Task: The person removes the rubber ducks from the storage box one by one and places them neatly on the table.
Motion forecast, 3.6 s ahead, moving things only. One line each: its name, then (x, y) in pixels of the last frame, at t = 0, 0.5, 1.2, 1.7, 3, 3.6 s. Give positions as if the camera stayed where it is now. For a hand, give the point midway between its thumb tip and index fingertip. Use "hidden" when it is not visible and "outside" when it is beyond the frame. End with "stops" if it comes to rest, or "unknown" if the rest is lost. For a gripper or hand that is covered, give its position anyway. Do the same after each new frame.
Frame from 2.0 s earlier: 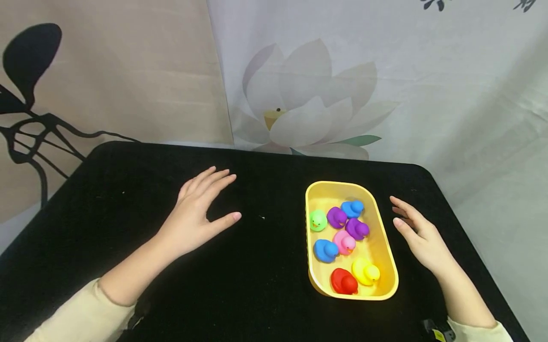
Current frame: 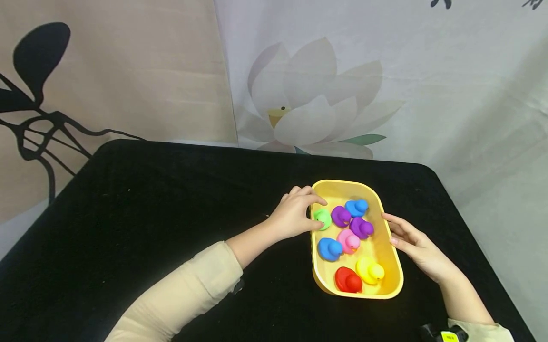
green rubber duck: (323, 219) (323, 219) (324, 220) (325, 221) (320, 195) (294, 182)
left hand: (320, 215) (320, 215) (321, 217) (324, 218) (317, 192) (291, 178)

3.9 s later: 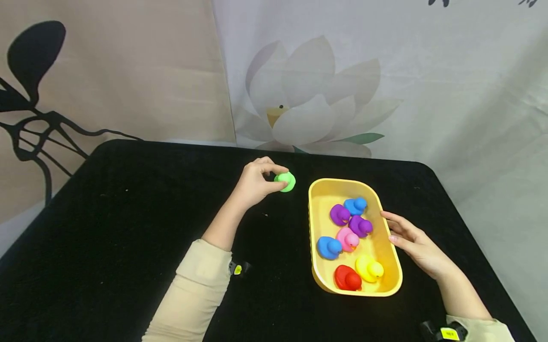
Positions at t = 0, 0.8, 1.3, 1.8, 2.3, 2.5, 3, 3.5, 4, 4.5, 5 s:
green rubber duck: (285, 181) (280, 194) stops
left hand: (282, 178) (277, 190) (276, 194) (276, 194) (289, 187) (300, 192) (325, 216) (336, 237) (336, 243) (334, 247) (334, 247)

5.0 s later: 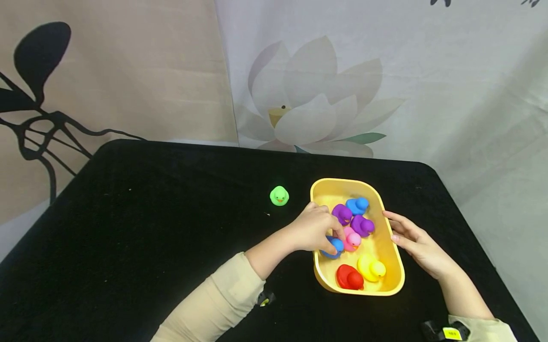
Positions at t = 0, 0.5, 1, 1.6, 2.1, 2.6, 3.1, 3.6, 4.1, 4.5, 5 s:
blue rubber duck: (333, 247) (335, 242) (337, 235) (331, 219) (309, 198) (287, 188) (273, 186) (265, 189) (261, 192) (259, 194) (259, 197)
left hand: (335, 247) (336, 244) (340, 237) (332, 219) (310, 198) (286, 186) (272, 183) (262, 185) (259, 188) (257, 190) (257, 193)

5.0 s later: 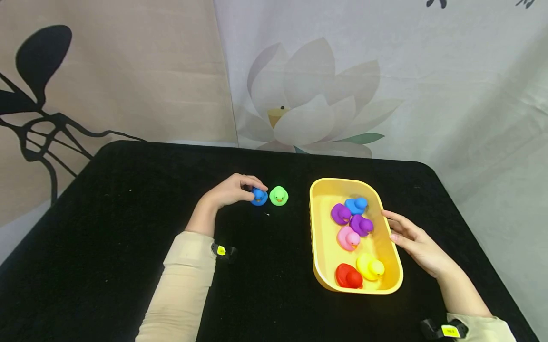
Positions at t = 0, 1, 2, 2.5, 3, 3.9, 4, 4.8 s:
red rubber duck: (349, 276) (349, 276) (349, 276) (349, 276) (349, 276) (351, 276) (351, 275) (347, 259)
left hand: (256, 193) (269, 184) (338, 230) (356, 268) (358, 276) (354, 278) (354, 277) (351, 262)

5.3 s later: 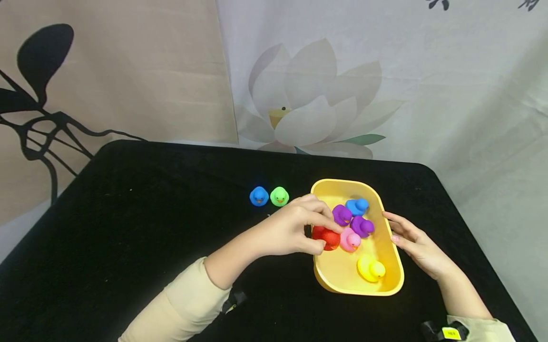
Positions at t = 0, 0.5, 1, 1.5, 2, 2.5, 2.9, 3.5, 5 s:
red rubber duck: (326, 237) (292, 220) (264, 207) (246, 196) (241, 192) stops
left hand: (328, 240) (289, 220) (260, 208) (242, 195) (236, 188) (235, 189) (235, 189) (235, 188) (296, 208)

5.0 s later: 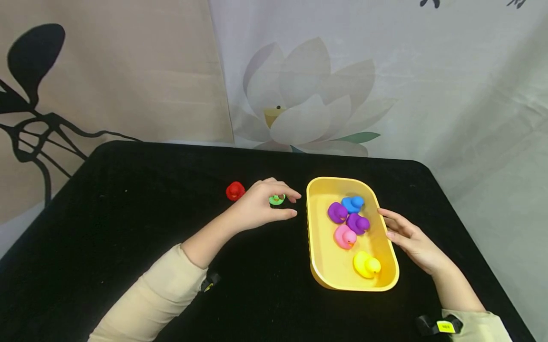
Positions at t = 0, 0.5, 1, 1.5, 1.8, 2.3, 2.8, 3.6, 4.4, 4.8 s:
pink rubber duck: (345, 236) (345, 236) (345, 236) (345, 236) (345, 236) (347, 237) (345, 238) (350, 232) (347, 224) (335, 220)
left hand: (292, 206) (323, 226) (339, 237) (346, 237) (348, 235) (348, 238) (348, 238) (352, 234) (349, 227) (337, 225)

